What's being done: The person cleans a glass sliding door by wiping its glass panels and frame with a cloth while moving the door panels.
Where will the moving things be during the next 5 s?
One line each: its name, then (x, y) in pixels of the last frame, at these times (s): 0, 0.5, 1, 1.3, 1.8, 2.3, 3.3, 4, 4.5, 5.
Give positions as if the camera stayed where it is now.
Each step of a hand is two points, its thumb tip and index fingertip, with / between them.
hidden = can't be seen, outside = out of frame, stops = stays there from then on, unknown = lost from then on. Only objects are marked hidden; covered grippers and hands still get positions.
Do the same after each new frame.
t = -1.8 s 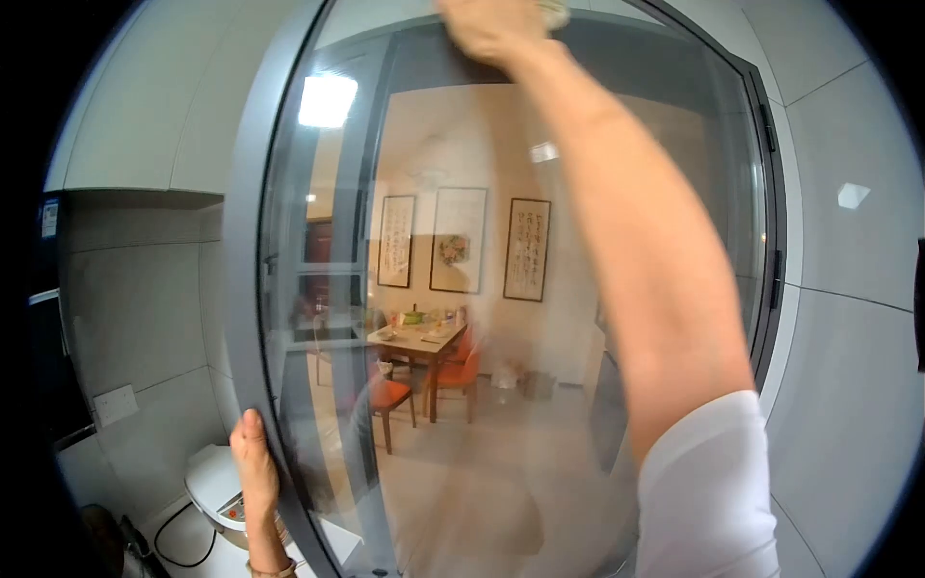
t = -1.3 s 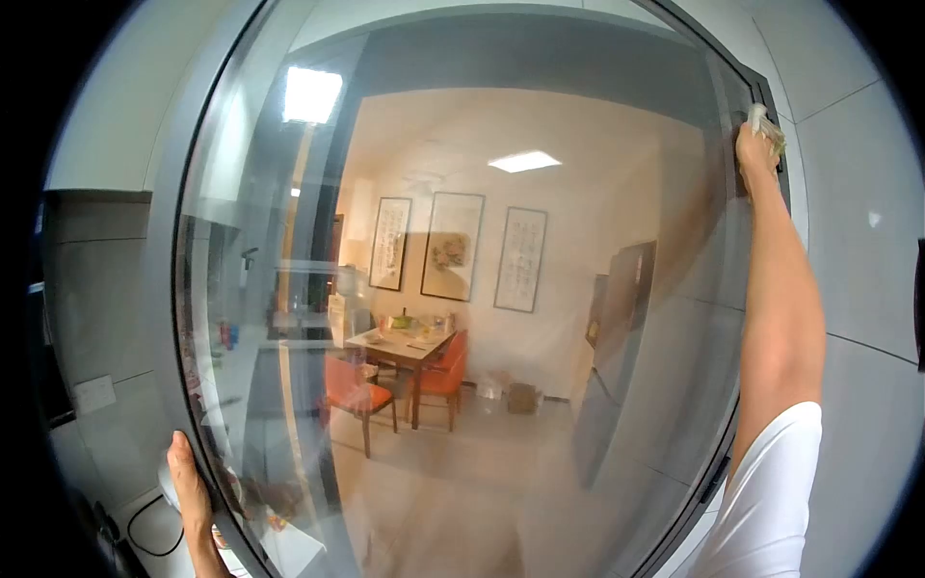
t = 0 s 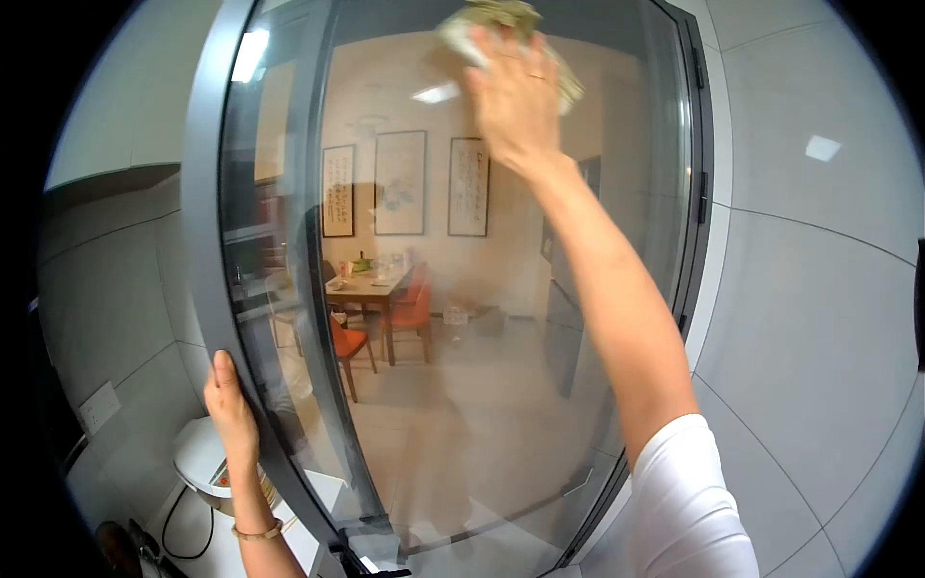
green and white cloth: (506, 46) (690, 183) (595, 187) (261, 262) (547, 268) (680, 276) (472, 349) (622, 347) (355, 451) (382, 270)
gray-framed glass door: (470, 361) (491, 333) (450, 374) (452, 379) (484, 373) (487, 369) (485, 380) (468, 390) (456, 431) (456, 430)
left hand: (218, 355)/(236, 380) (219, 340)/(251, 366) (220, 341)/(254, 346) (224, 340)/(253, 342) (213, 340)/(245, 343) (231, 389)/(272, 408) (235, 393)/(267, 391) (227, 402)/(270, 411) (223, 432)/(256, 414) (214, 430)/(259, 422)
right hand: (474, 74)/(483, 31) (671, 187)/(684, 168) (553, 191)/(573, 154) (245, 309)/(230, 258) (516, 309)/(522, 265) (657, 284)/(673, 262) (454, 389)/(449, 358) (598, 355)/(616, 330) (351, 493)/(328, 470) (370, 334)/(331, 287)

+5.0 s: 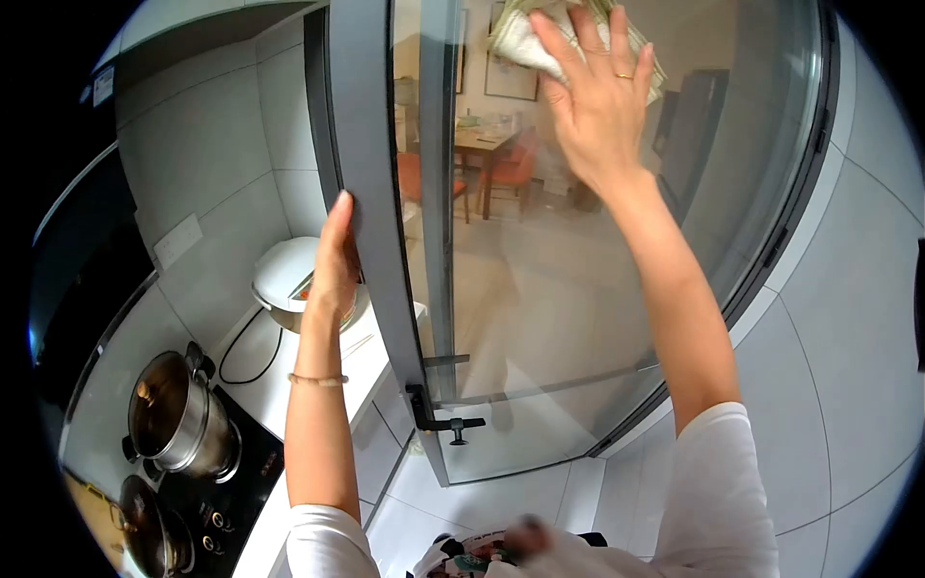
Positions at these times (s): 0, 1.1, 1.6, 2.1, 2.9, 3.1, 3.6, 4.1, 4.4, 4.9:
green and white cloth: (575, 43) (607, 125) (599, 145) (582, 207) (653, 242) (722, 263) (708, 294) (474, 303) (461, 313) (665, 314)
gray-framed glass door: (585, 231) (581, 194) (570, 204) (569, 204) (607, 218) (600, 209) (587, 227) (561, 234) (577, 234) (596, 232)
left hand: (334, 194)/(381, 199) (431, 115)/(525, 167) (451, 138)/(533, 201) (414, 173)/(472, 232) (360, 209)/(393, 228) (355, 208)/(383, 226) (365, 203)/(401, 229) (377, 202)/(405, 221) (375, 200)/(404, 219) (361, 198)/(390, 213)
right hand: (549, 96)/(524, 47) (578, 160)/(589, 116) (571, 178)/(589, 136) (550, 240)/(566, 205) (614, 265)/(636, 240) (698, 275)/(719, 259) (687, 291)/(706, 282) (440, 327)/(446, 298) (459, 337)/(448, 323) (632, 324)/(646, 307)

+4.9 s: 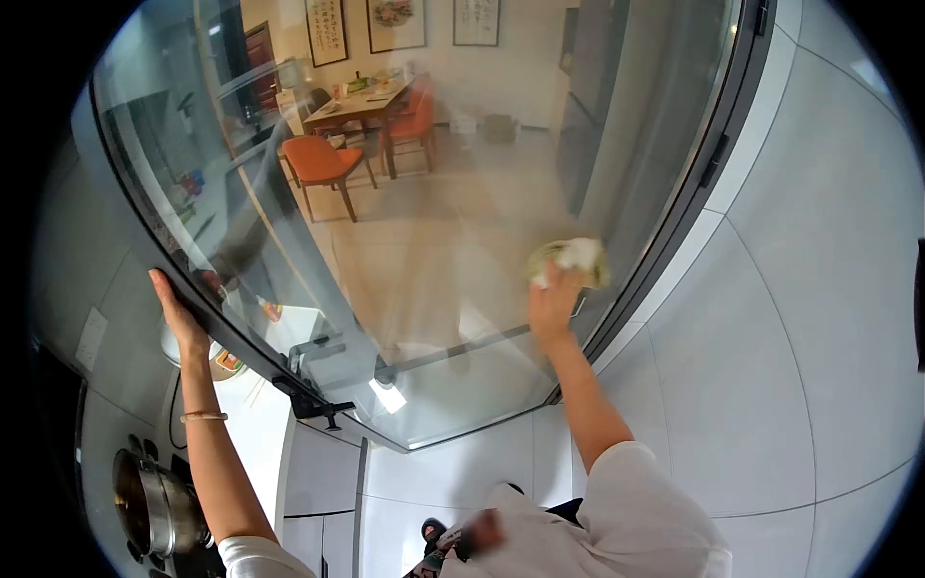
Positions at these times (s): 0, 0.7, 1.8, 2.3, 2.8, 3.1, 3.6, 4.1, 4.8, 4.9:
green and white cloth: (568, 263) (531, 313) (444, 340) (658, 211) (594, 315) (493, 338) (323, 363) (298, 381) (319, 381) (352, 376)
gray-framed glass door: (441, 188) (397, 215) (433, 197) (467, 171) (440, 199) (390, 225) (341, 241) (333, 244) (386, 234) (394, 226)
left hand: (151, 273)/(191, 266) (157, 272)/(203, 275) (159, 264)/(195, 256) (153, 269)/(189, 264) (152, 270)/(190, 266) (156, 265)/(199, 263) (165, 252)/(204, 244) (169, 250)/(205, 245) (156, 265)/(192, 255) (155, 266)/(191, 258)
right hand: (527, 285)/(540, 260) (518, 297)/(538, 305) (500, 311)/(474, 309) (629, 215)/(656, 212) (585, 299)/(591, 304) (488, 321)/(498, 331) (339, 343)/(336, 340) (307, 408)/(302, 383) (329, 385)/(332, 386) (373, 362)/(367, 367)

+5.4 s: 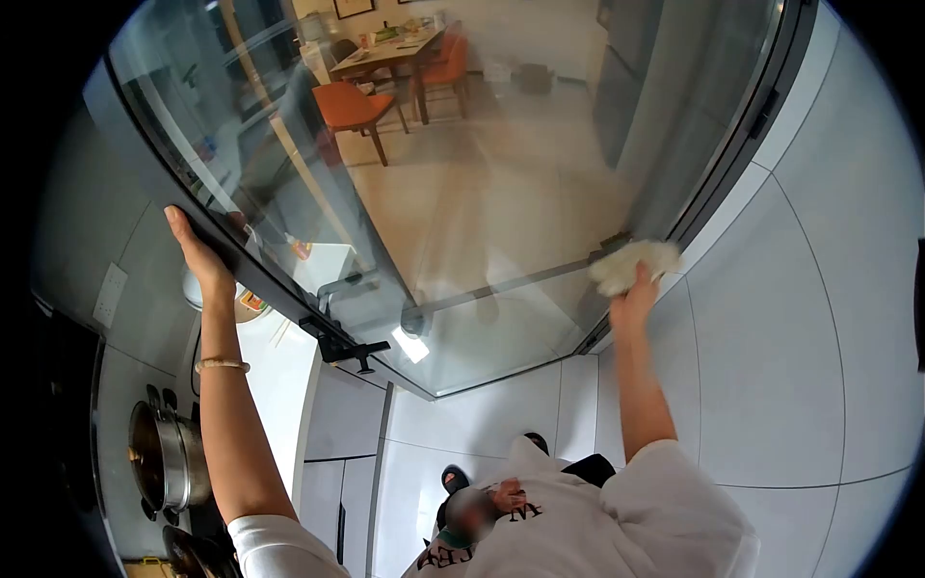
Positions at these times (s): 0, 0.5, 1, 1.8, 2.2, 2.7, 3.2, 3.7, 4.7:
green and white cloth: (633, 266) (562, 220) (411, 186) outside (257, 167) hidden (321, 211) hidden (787, 23)
gray-framed glass door: (462, 137) (459, 131) (472, 104) (475, 98) (445, 77) (417, 85) (420, 96) (430, 83) (474, 91)
left hand: (168, 211)/(212, 207) (169, 212)/(208, 205) (175, 211)/(214, 200) (200, 199)/(234, 200) (201, 198)/(232, 194) (195, 201)/(226, 201) (193, 204)/(228, 210) (191, 211)/(225, 209) (180, 232)/(221, 230)
right hand: (636, 262)/(640, 254) (504, 218)/(549, 209) (427, 217)/(391, 199) (504, 10)/outside (293, 176)/(236, 196) unknown

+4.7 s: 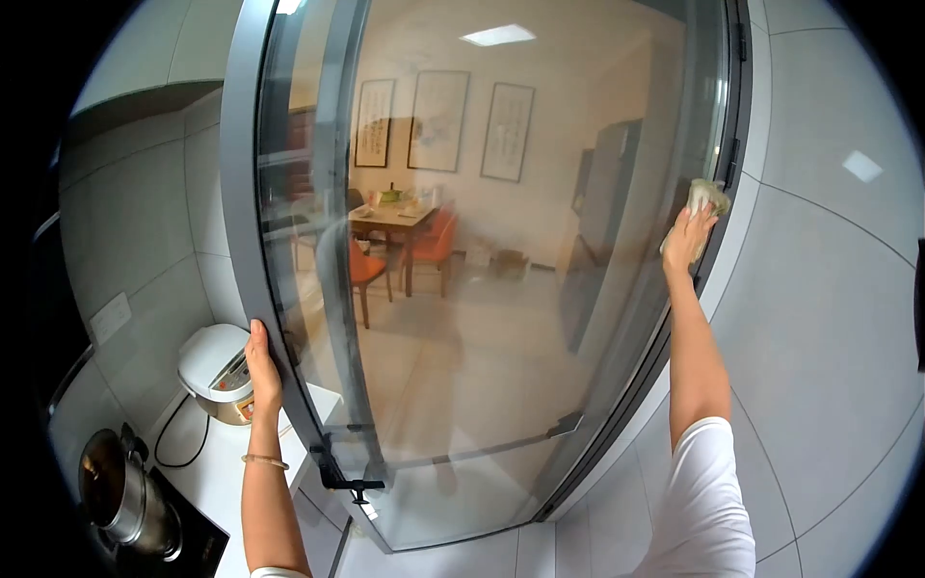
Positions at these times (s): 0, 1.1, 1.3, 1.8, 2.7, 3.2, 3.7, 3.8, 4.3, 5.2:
green and white cloth: (702, 211) (687, 163) (693, 223) (615, 409) (632, 366) (597, 439) (546, 429) (521, 435) (394, 459) (614, 462)
gray-framed glass door: (484, 296) (477, 297) (471, 298) (476, 313) (498, 326) (495, 337) (449, 347) (443, 344) (455, 351) (459, 403)
left hand: (253, 321)/(280, 337) (243, 315)/(261, 311) (252, 310)/(278, 320) (243, 309)/(266, 317) (232, 311)/(257, 322) (232, 309)/(250, 317) (256, 299)/(280, 308) (257, 296)/(280, 305) (246, 385)/(269, 364) (307, 441)/(313, 425)
right hand: (683, 210)/(697, 197) (667, 181)/(681, 156) (672, 237)/(692, 218) (610, 398)/(620, 398) (610, 374)/(630, 364) (594, 432)/(597, 436) (526, 429)/(548, 428) (495, 437)/(520, 435) (391, 477)/(385, 462) (626, 460)/(624, 452)

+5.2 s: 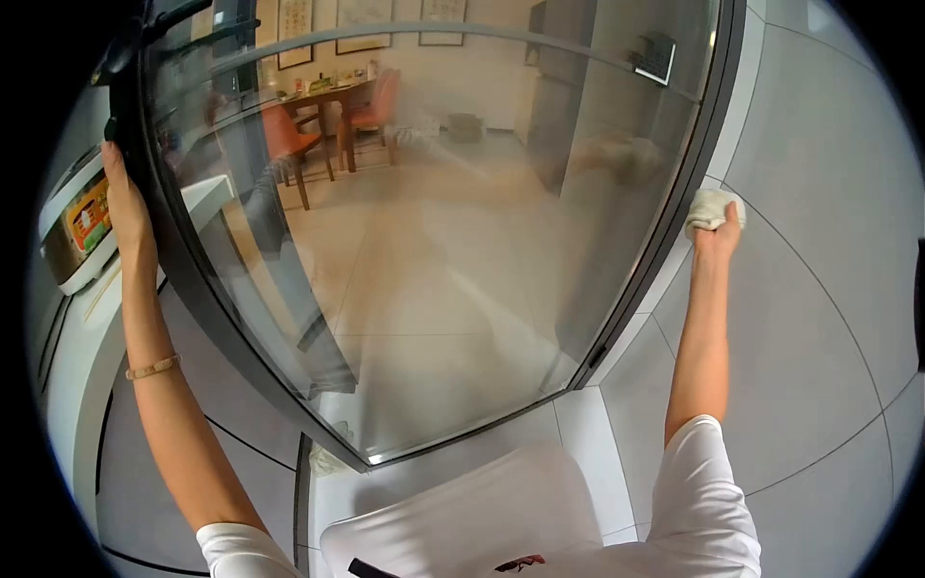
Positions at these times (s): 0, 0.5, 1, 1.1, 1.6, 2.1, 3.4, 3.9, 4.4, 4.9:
green and white cloth: (714, 211) (680, 126) (368, 93) (250, 142) (425, 53) (693, 30) (247, 289) (472, 195) (663, 196) (559, 237)
gray-framed glass door: (434, 94) (452, 69) (448, 66) (448, 62) (448, 66) (454, 55) (433, 103) (448, 97) (442, 105) (412, 132)
left hand: (109, 155)/(141, 153) (111, 152)/(158, 159) (124, 192)/(167, 187) (125, 195)/(166, 183) (122, 197)/(175, 198) (115, 205)/(162, 200) (139, 213)/(180, 201) (128, 231)/(173, 223) (124, 254)/(181, 260) (150, 285)/(206, 284)
right hand: (735, 198)/(724, 192) (653, 114)/(675, 101) (289, 148)/(294, 74) (211, 212)/(185, 151) (398, 113)/(366, 50) (666, 27)/(691, 11) (243, 323)/(211, 294) (465, 229)/(442, 196) (640, 205)/(666, 190) (516, 247)/(546, 218)

